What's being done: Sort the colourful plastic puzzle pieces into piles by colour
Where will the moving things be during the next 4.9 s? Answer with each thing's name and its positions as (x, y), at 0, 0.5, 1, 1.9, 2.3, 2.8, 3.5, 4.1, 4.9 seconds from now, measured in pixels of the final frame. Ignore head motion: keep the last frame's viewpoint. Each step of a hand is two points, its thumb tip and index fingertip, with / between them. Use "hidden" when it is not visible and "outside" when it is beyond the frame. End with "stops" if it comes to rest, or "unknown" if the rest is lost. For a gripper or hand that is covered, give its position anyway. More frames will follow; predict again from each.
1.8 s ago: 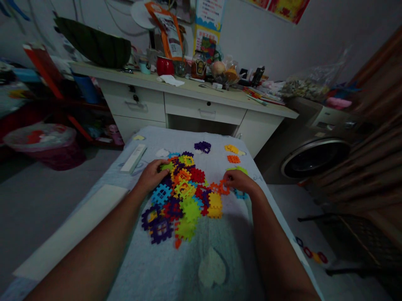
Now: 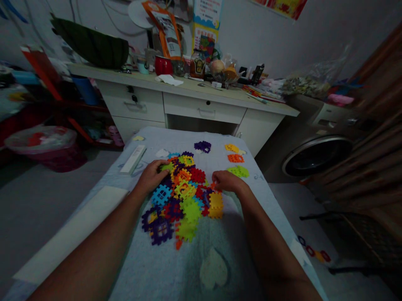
orange puzzle piece: (215, 186) (217, 181) (244, 153) (241, 157) stops
red square frame puzzle piece: hidden (213, 189) (213, 189) (213, 189) (216, 192) (239, 190) (251, 216) stops
solid yellow puzzle piece: (216, 201) (216, 201) (216, 201) (216, 201) (216, 201) (216, 201) (216, 201) (216, 201) (224, 193)
right hand: (218, 189)/(214, 184) (220, 178)/(220, 176) (247, 157)/(247, 156) (235, 165)/(234, 164) (214, 201)/(211, 187) (241, 184)/(238, 184) (252, 212)/(251, 208) (230, 207)/(227, 198) (224, 202)/(222, 189)

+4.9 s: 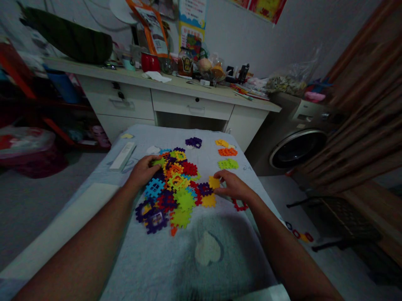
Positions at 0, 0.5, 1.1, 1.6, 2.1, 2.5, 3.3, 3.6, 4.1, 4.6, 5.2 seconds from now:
solid yellow puzzle piece: (215, 182) (224, 142) (218, 141) (222, 143) stops
red window puzzle piece: (190, 169) (190, 169) (190, 169) (190, 169) (192, 168) (200, 159) (224, 143) (226, 141) (237, 173) (243, 200) (242, 200)
right hand: (216, 191)/(213, 179) (225, 146)/(226, 143) (222, 143)/(220, 140) (196, 171)/(194, 162) (196, 175)/(193, 164) (201, 165)/(201, 157) (225, 147)/(225, 142) (225, 143)/(227, 140) (238, 180)/(235, 168) (248, 210)/(242, 191) (237, 206)/(236, 188)

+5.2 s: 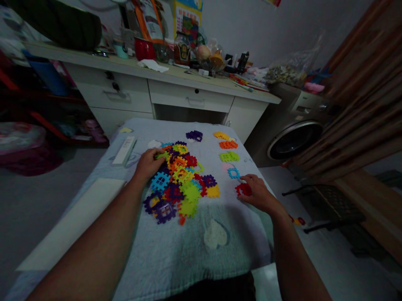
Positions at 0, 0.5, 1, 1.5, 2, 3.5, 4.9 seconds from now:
purple window puzzle piece: (209, 181) (210, 180) (205, 149) (197, 136) (197, 136) hidden hidden
purple puzzle piece: (180, 144) (180, 144) (180, 144) (180, 144) (181, 143) (195, 134) (191, 133)
yellow frame puzzle piece: (180, 149) (180, 149) (180, 149) (180, 149) (180, 149) (180, 149) (197, 136)
right hand: (240, 196)/(239, 179) (213, 187)/(206, 176) (203, 154)/(204, 148) (202, 141)/(203, 138) (189, 146)/(183, 141) (198, 139)/(198, 134) (201, 135)/(203, 132)

